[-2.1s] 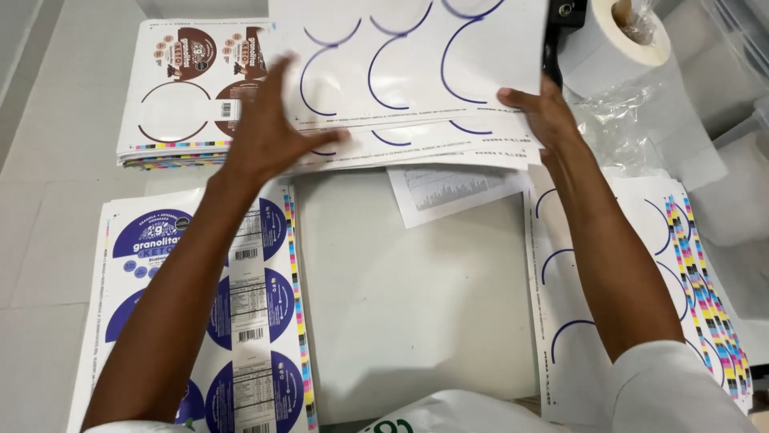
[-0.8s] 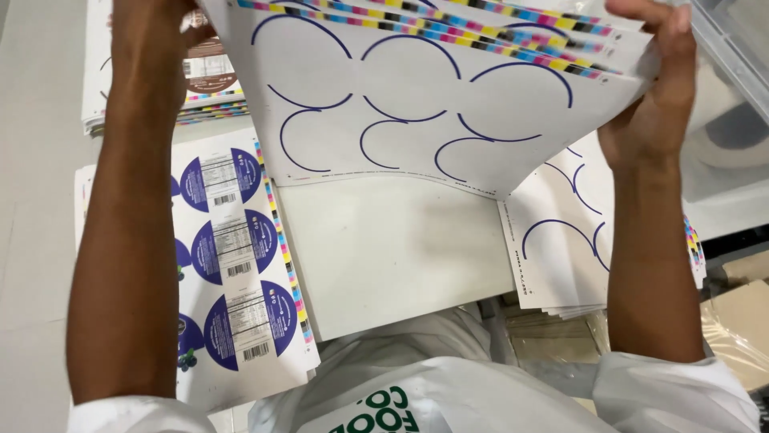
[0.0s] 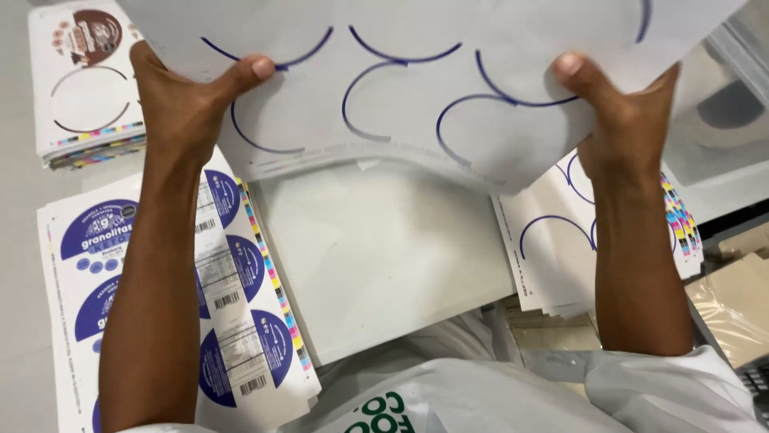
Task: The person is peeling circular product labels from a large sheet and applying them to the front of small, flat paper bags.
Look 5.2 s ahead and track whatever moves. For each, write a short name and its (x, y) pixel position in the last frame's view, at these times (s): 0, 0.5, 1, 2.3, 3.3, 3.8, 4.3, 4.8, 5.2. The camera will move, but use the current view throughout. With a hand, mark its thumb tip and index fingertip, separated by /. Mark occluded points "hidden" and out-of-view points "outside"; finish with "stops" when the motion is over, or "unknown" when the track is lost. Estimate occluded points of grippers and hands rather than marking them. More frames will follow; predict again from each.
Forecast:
stack of empty label backing sheets: (402, 60) (476, 100) (596, 231) (599, 180) stops
stack of kraft paper bags: hidden hidden outside (733, 213) (389, 239) (388, 226) (381, 235) (354, 217) (377, 190)
clear plastic wrapper: hidden hidden outside hidden (394, 296) (421, 311) (430, 330) (445, 320) (433, 338)
left hand: (268, 66)/(185, 34) (334, 66)/(265, 7) unknown
right hand: (556, 66)/(613, 5) (634, 160)/(675, 128) (687, 317)/(674, 328) (745, 193)/(761, 193) (422, 311)/(404, 244) (444, 303)/(446, 270) (419, 215)/(433, 213) (409, 184)/(406, 193) (418, 161)/(414, 160)

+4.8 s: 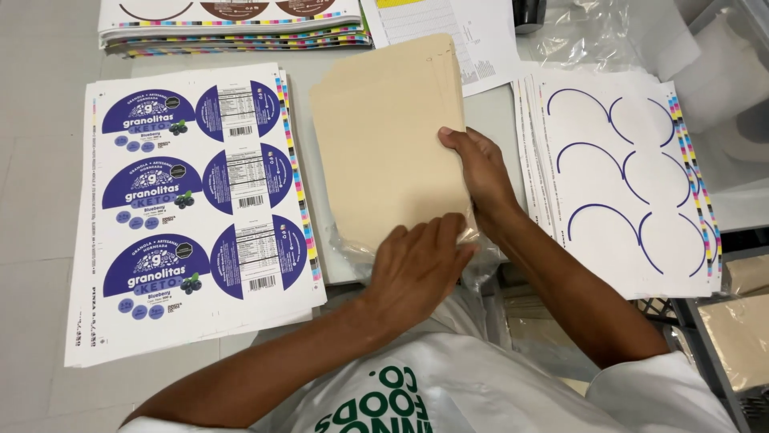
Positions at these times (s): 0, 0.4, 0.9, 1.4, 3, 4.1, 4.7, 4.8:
stack of kraft paper bags: (392, 144) (417, 125) (405, 159) (422, 144) (406, 131) (399, 188) (378, 196) (378, 196)
clear plastic wrapper: (463, 255) (443, 282) (438, 283) (592, 6) outside hidden hidden hidden
kraft paper bag: hidden hidden hidden hidden hidden (405, 181) (384, 190) (384, 190)
left hand: (474, 250)/(458, 234) (487, 354)/(480, 352) (403, 205)/(336, 242) (429, 121)/(427, 98) (441, 151)/(438, 138) (335, 307)/(302, 228) (320, 315)/(304, 266) (311, 313)/(298, 290)
right hand: (447, 131)/(440, 143) (462, 105)/(455, 110) (466, 140)/(447, 108) (631, 14)/(618, 5) outside (429, 180)/(457, 141) (401, 190)/(409, 153) (364, 211)/(365, 185)

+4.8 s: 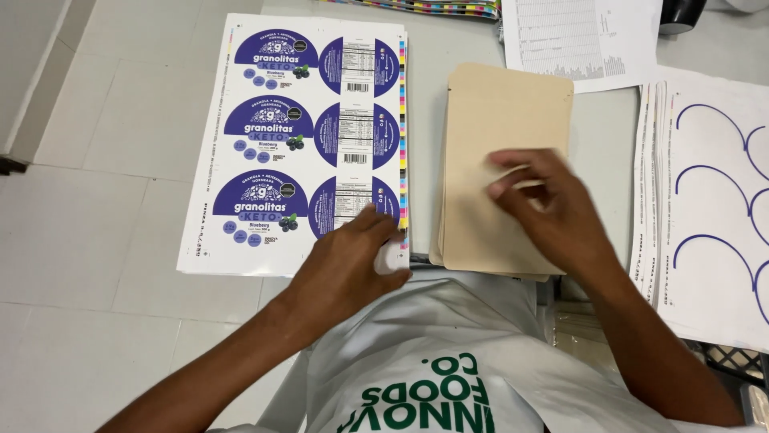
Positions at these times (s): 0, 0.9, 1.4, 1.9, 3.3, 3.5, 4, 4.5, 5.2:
sheet of purple round labels: (303, 144) (309, 150) (352, 140) (439, 137) (465, 173) (480, 174) (484, 168) (501, 19) (498, 23)
round purple nutrition label: (351, 210) (355, 197) (337, 142) (568, 405) (588, 384) stops
round purple nutrition label: (356, 135) (356, 135) (392, 68) (482, 105) (425, 372) stops
round purple nutrition label: (358, 67) (358, 67) (363, 17) (463, 39) (502, 88) (513, 70) (525, 33) (397, 11) (504, 160)
left hand: (403, 275)/(393, 250) (364, 220)/(371, 210) (289, 138)/(299, 144) (531, 326)/(551, 295) (438, 276)/(464, 233) (538, 129)/(543, 77) (497, 31)/(484, 55) outside/(365, 11) (482, 127)/(464, 148)
right hand: (488, 186)/(490, 161) (391, 221)/(379, 216) (451, 184)/(462, 184) (515, 152)/(506, 142) (541, 128)/(524, 121) (543, 122)/(532, 114) (556, 117)/(542, 111) (622, 4)/(635, 25) (543, 126)/(544, 150)

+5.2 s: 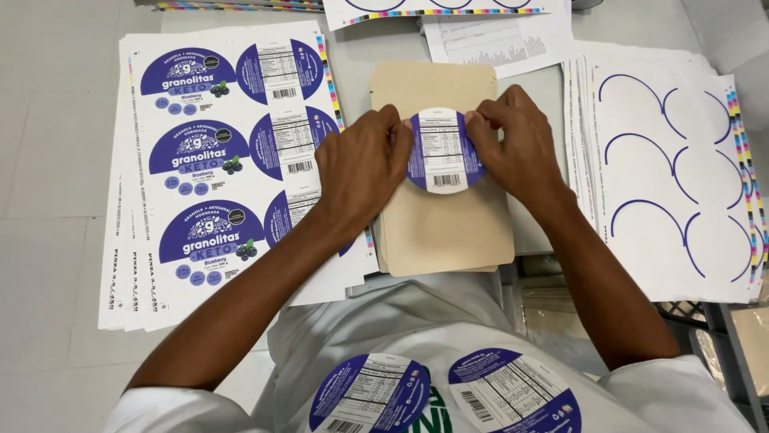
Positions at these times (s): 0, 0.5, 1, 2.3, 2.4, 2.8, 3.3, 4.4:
round purple nutrition label: (513, 390) (513, 390) (513, 390) (513, 390) (513, 390) (513, 390) (514, 395) (437, 140)
round purple nutrition label: (370, 395) (370, 395) (370, 395) (431, 149) (431, 148) (433, 149) (575, 111) (557, 123)
round purple nutrition label: (442, 150) (426, 152) (462, 140) (564, 126) (564, 126) (564, 126) hidden hidden
kraft paper bag: (440, 168) (440, 168) (466, 156) (571, 149) (571, 149) (571, 149) hidden hidden
kraft paper bag: hidden hidden hidden (444, 170) (444, 170) (443, 169) (584, 134) (569, 146)
left hand: (406, 124)/(394, 147) (387, 111)/(382, 85) (391, 134)/(372, 80) (415, 114)/(398, 101) (404, 112)/(392, 80) (400, 104)/(398, 82) (510, 343)/(454, 359) (402, 112)/(392, 125)
right hand: (469, 114)/(475, 137) (416, 168)/(415, 128) (521, 167)/(532, 168) (472, 127)/(483, 152) (468, 126)/(485, 139) (438, 209)/(448, 153) (627, 142)/(630, 139) (466, 109)/(473, 123)

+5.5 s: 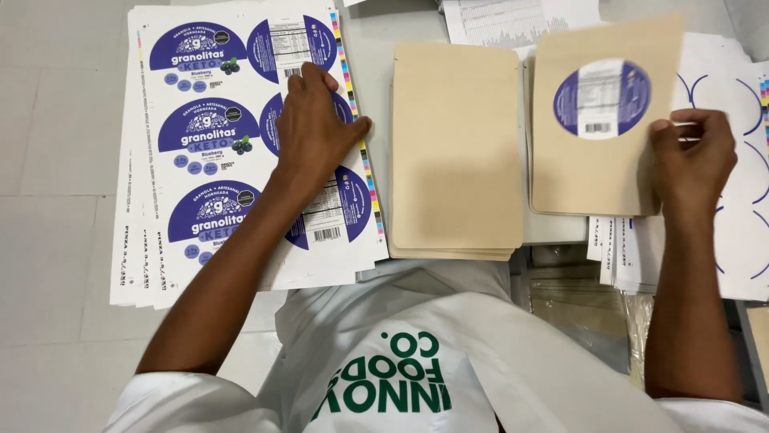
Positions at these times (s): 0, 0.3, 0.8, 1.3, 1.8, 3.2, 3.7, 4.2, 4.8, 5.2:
sheet of purple round labels: (252, 144) (253, 146) (297, 139) (340, 152) (343, 148) (412, 146) (410, 129) outside (383, 4) (383, 4)
round purple nutrition label: (601, 99) (580, 115) stops
round purple nutrition label: (326, 208) (313, 204) (379, 158) (326, 126) (539, 378) stops
round purple nutrition label: (288, 124) (321, 118) (345, 105) (385, 69) (382, 104) (367, 378) stops
round purple nutrition label: (291, 49) (288, 48) (311, 41) (326, 24) (339, 40) (483, 10) (413, 9) (337, 8) (461, 129) (450, 125)
kraft paper bag: (603, 118) (592, 134) stops
left hand: (366, 124)/(330, 91) (333, 95)/(309, 83) (408, 192)/(403, 183) (285, 114)/(299, 116) (463, 204)/(459, 164) (476, 51)/(477, 24) unknown
right hand: (664, 122)/(683, 116) (451, 147)/(432, 158) (420, 176)/(401, 170) (477, 182)/(460, 179) (428, 132)/(413, 119) (480, 96)/(483, 46) (489, 93)/(496, 69) outside (506, 108)/(499, 137) (485, 106)/(505, 135)

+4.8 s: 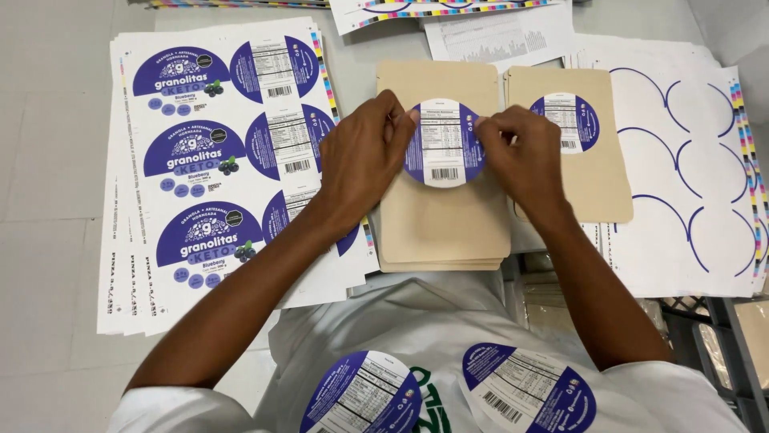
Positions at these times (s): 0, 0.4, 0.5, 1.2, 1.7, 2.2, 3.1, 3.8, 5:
round purple nutrition label: (529, 390) (529, 390) (529, 390) (529, 390) (529, 390) (529, 390) (529, 390) (511, 218) (435, 138)
round purple nutrition label: (362, 393) (362, 393) (362, 393) (362, 393) (359, 194) (439, 132) (454, 120) (554, 124) (554, 124)
round purple nutrition label: (442, 143) (432, 138) (435, 138) (510, 111) (558, 120) (558, 120) (558, 120) hidden hidden
kraft paper bag: (442, 162) (442, 162) (442, 162) (516, 133) (568, 144) (568, 144) (568, 144) hidden hidden
kraft paper bag: hidden hidden hidden (444, 160) (444, 160) (444, 160) (455, 146) (562, 145) (562, 145)
left hand: (414, 111)/(400, 131) (410, 110)/(389, 89) (403, 103)/(392, 67) (370, 226)/(372, 225) (335, 161)/(326, 166) (422, 90)/(410, 89) (419, 68)/(381, 30) (472, 190)/(472, 192) (412, 87)/(401, 64)
right hand: (486, 121)/(480, 149) (466, 118)/(488, 146) (457, 123)/(481, 125) (571, 141)/(582, 139) (545, 130)/(523, 150) (481, 108)/(487, 130) (517, 164)/(529, 159) (586, 129)/(545, 163) (465, 190)/(486, 143)

